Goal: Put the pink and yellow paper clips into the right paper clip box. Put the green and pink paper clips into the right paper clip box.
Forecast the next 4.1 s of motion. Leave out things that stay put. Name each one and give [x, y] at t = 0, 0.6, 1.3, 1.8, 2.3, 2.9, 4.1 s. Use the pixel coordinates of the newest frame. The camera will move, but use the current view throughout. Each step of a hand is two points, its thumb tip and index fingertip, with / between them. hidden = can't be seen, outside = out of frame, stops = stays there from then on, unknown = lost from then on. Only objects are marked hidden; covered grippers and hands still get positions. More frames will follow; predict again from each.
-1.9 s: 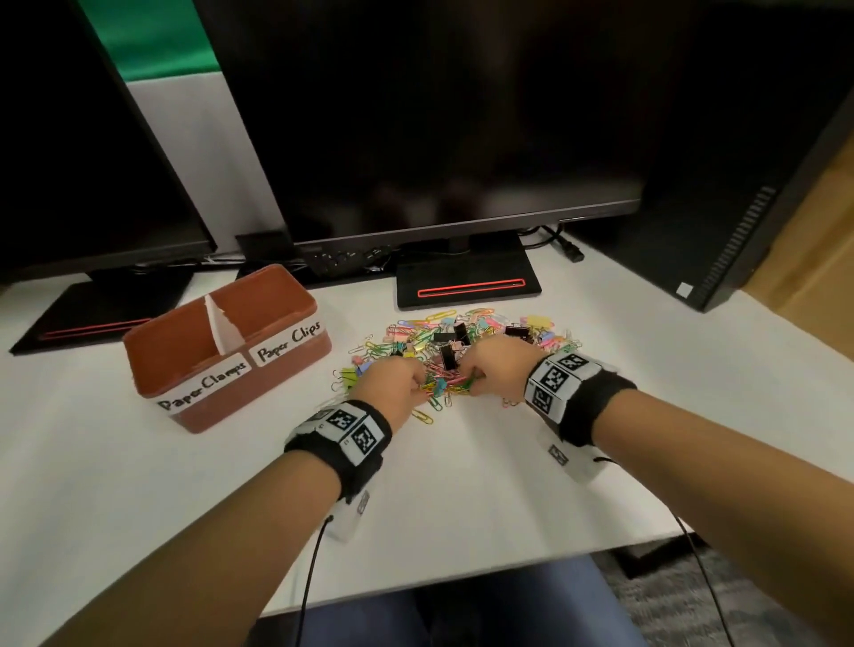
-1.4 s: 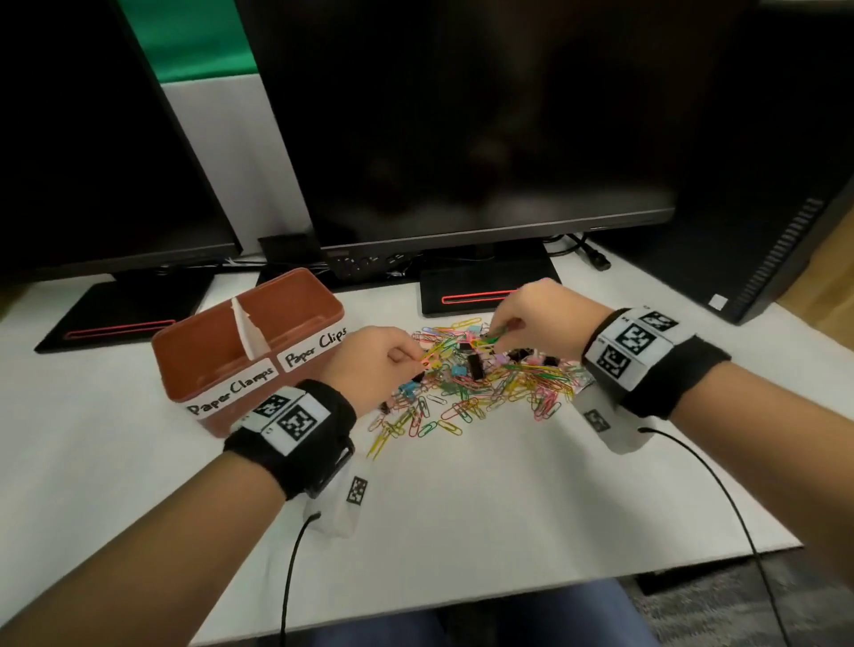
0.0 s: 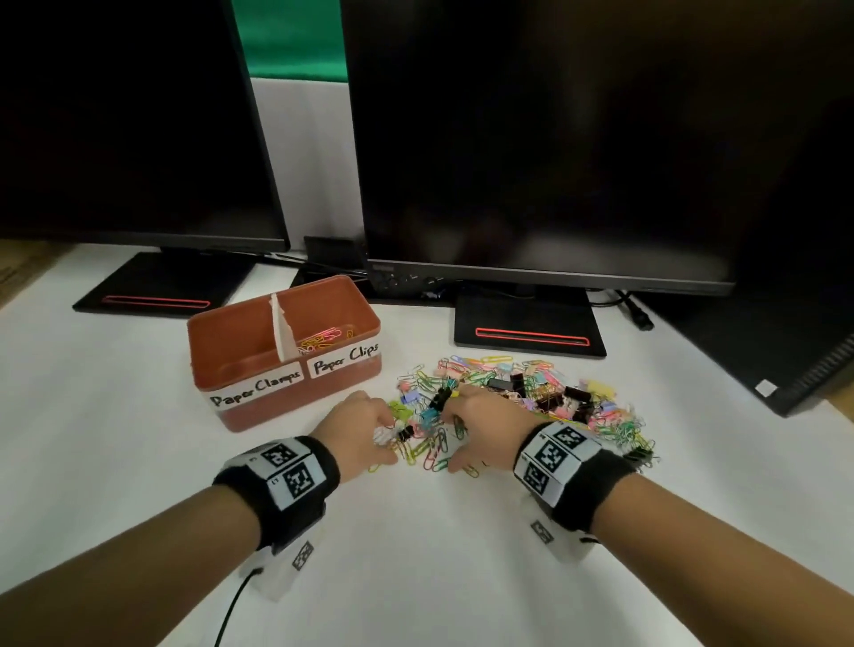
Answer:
yellow paper clip: hidden [389, 434] [314, 298] hidden hidden hidden hidden
left hand: [401, 454]/[394, 417] [385, 432]/[381, 426] [318, 306]/[315, 298] [368, 440]/[379, 413] [387, 443]/[381, 433] [367, 458]/[360, 443] [395, 433]/[397, 423]
right hand: [448, 467]/[444, 419] [458, 424]/[449, 422] [357, 290]/[355, 285] [450, 428]/[434, 408] [445, 443]/[441, 441] [464, 427]/[451, 417] [464, 443]/[455, 436]

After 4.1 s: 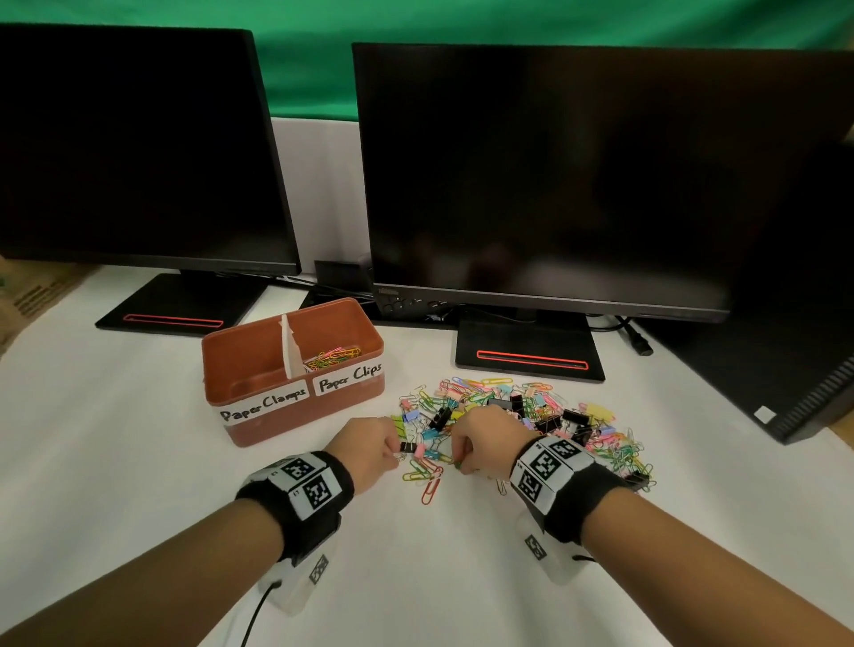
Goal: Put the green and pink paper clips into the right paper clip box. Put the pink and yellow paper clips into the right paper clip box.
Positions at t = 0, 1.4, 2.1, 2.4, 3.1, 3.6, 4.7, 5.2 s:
yellow paper clip: hidden hidden hidden hidden hidden [428, 419] [349, 301] hidden
small bunch of pink paper clips: hidden hidden hidden hidden [445, 404] [452, 408] [382, 296] hidden
left hand: [395, 452]/[398, 442] [404, 452]/[397, 449] [388, 374]/[394, 355] [432, 412]/[431, 387] [431, 416]/[429, 366] [422, 416]/[424, 413] [341, 303]/[340, 304] [405, 443]/[402, 415]
right hand: [462, 463]/[454, 456] [441, 416]/[432, 414] [425, 358]/[421, 344] [450, 390]/[445, 374] [446, 414]/[456, 380] [460, 415]/[459, 406] [390, 310]/[390, 309] [421, 391]/[413, 382]

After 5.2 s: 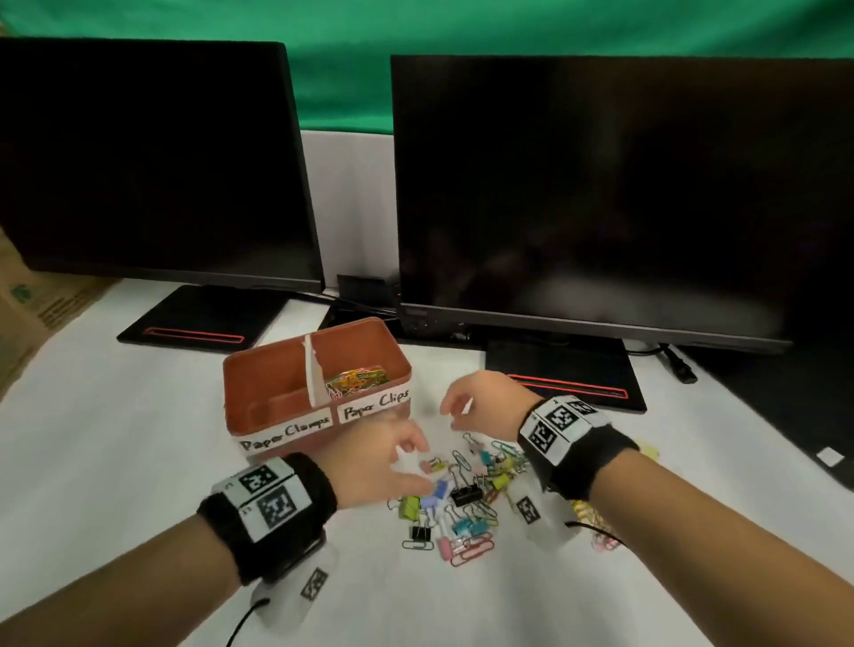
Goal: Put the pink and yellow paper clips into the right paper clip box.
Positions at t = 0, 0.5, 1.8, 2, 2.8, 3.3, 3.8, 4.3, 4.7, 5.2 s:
large red paper clip: [472, 551] [472, 551] [472, 551] [472, 551] [472, 551] [469, 558] [486, 527] hidden hidden hidden
lime green binder clip: [410, 507] [403, 476] [389, 456] stops
small black binder clip: [420, 534] [409, 504] hidden hidden hidden hidden hidden hidden hidden hidden
blue binder clip: [478, 528] [478, 528] [478, 528] [478, 528] [445, 498] stops
periwinkle binder clip: [440, 490] [440, 490] [440, 490] [440, 490] [440, 490] [440, 490] [440, 490] [453, 473] [462, 461] [446, 461]
left hand: [437, 483]/[432, 450] [412, 488]/[416, 470] [438, 512]/[452, 488] [435, 513]/[448, 495] [440, 503]/[441, 492] [432, 502]/[432, 495] [422, 510]/[427, 505] [446, 474]/[461, 443] [459, 466]/[470, 446] [464, 454]/[458, 445]
right hand: [451, 422]/[443, 411] [458, 452]/[453, 450] [441, 465]/[436, 462] [458, 455]/[454, 453] [469, 459]/[464, 456] [482, 553]/[465, 536] [499, 525]/[487, 512] [508, 522]/[491, 514] [507, 487]/[491, 476] [520, 478]/[502, 466]

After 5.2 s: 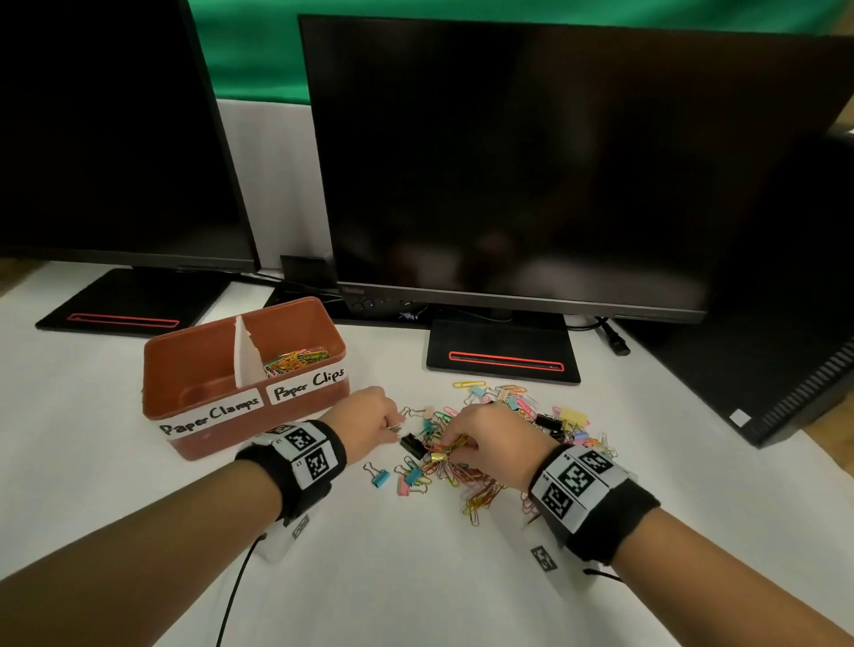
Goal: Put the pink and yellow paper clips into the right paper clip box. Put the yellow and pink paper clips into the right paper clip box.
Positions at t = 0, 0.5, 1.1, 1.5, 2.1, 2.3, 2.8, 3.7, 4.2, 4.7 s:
pink and yellow paper clips: hidden hidden hidden hidden hidden hidden [426, 468] [423, 470] [421, 472] [395, 414]
bunch of yellow paper clips: hidden hidden hidden hidden hidden hidden [458, 485] [459, 494] [446, 487] [429, 413]
left hand: [400, 430]/[397, 421] [373, 394]/[377, 399] [289, 327]/[295, 299] [428, 501]/[425, 468] [382, 436]/[394, 427] [426, 473]/[438, 447] [423, 464]/[424, 459] [410, 465]/[418, 455] [413, 464]/[413, 460] [387, 417]/[388, 420]
right hand: [448, 449]/[433, 439] [442, 411]/[432, 403] [308, 325]/[305, 307] [445, 473]/[437, 464] [482, 452]/[467, 422] [464, 468]/[454, 426] [475, 457]/[460, 461] [472, 506]/[447, 477] [456, 479]/[455, 476] [437, 409]/[433, 405]

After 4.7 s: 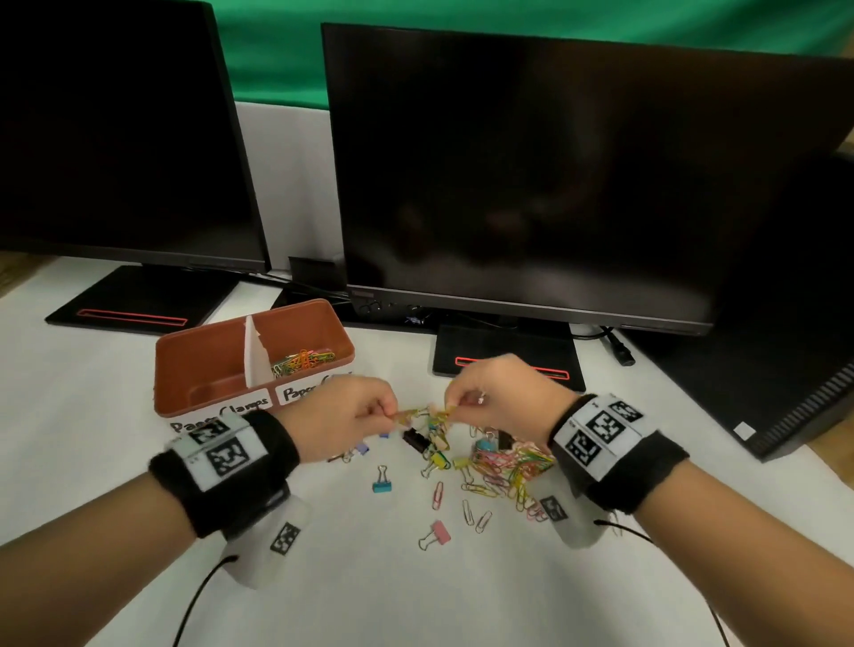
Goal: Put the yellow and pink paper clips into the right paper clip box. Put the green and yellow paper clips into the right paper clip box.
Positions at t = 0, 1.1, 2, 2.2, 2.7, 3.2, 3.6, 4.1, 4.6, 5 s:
yellow and green paper clips: hidden hidden [485, 382] [475, 388] [444, 419] [440, 425] [432, 403] [428, 386] [368, 327] hidden
pink and green paper clips: hidden hidden hidden hidden hidden [509, 435] [510, 427] [494, 393] [443, 377] hidden
black binder clip: hidden hidden [458, 445] [458, 445] [458, 445] [458, 445] [439, 429] [419, 402] stops
left hand: [396, 421]/[397, 423] [457, 439]/[455, 402] [484, 407]/[483, 375] [466, 415]/[475, 388] [446, 428]/[459, 414] [441, 429]/[440, 419] [429, 401]/[428, 397] [427, 375]/[435, 372] [366, 335]/[370, 323] [269, 330]/[273, 311]
right hand: [446, 413]/[442, 410] [498, 389]/[494, 379] [516, 405]/[493, 380] [518, 416]/[500, 403] [515, 438]/[504, 420] [509, 443]/[510, 434] [517, 421]/[513, 415] [509, 388]/[502, 384] [456, 368]/[448, 362] [296, 324]/[304, 306]

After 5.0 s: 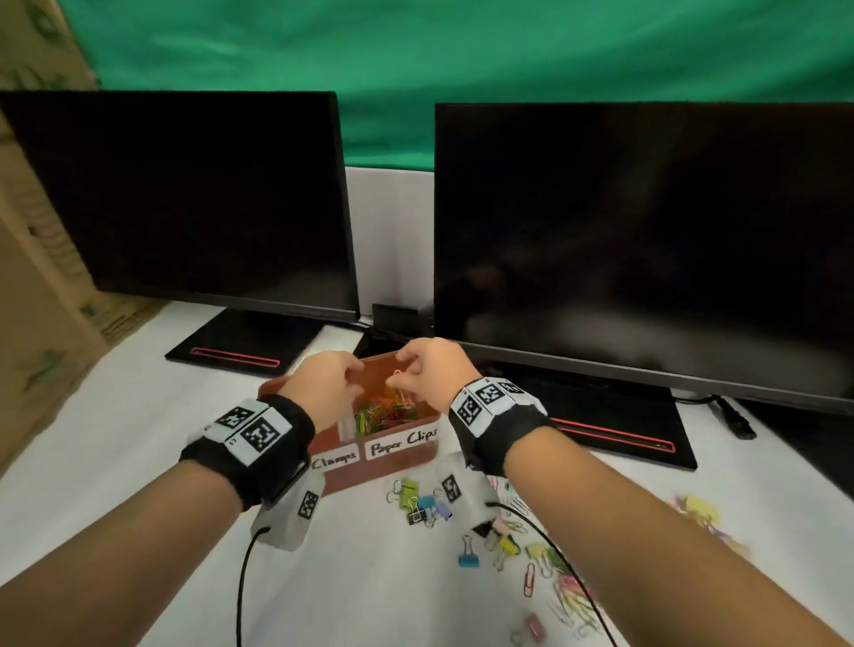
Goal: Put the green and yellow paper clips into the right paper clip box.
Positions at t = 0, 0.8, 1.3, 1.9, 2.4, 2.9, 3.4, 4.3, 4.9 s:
left hand: [361, 384]/[364, 363] [484, 528]/[495, 493] [495, 523]/[496, 496] [496, 527]/[494, 510] [489, 486]/[486, 477] [494, 469]/[480, 456] [486, 464]/[476, 455] [364, 391]/[364, 359] [527, 576]/[527, 531]
right hand: [388, 380]/[394, 360] [562, 518]/[553, 495] [514, 518]/[519, 478] [523, 517]/[514, 507] [539, 519]/[532, 514] [554, 550]/[543, 529] [562, 537]/[548, 530] [390, 402]/[387, 378] [565, 592]/[564, 579]

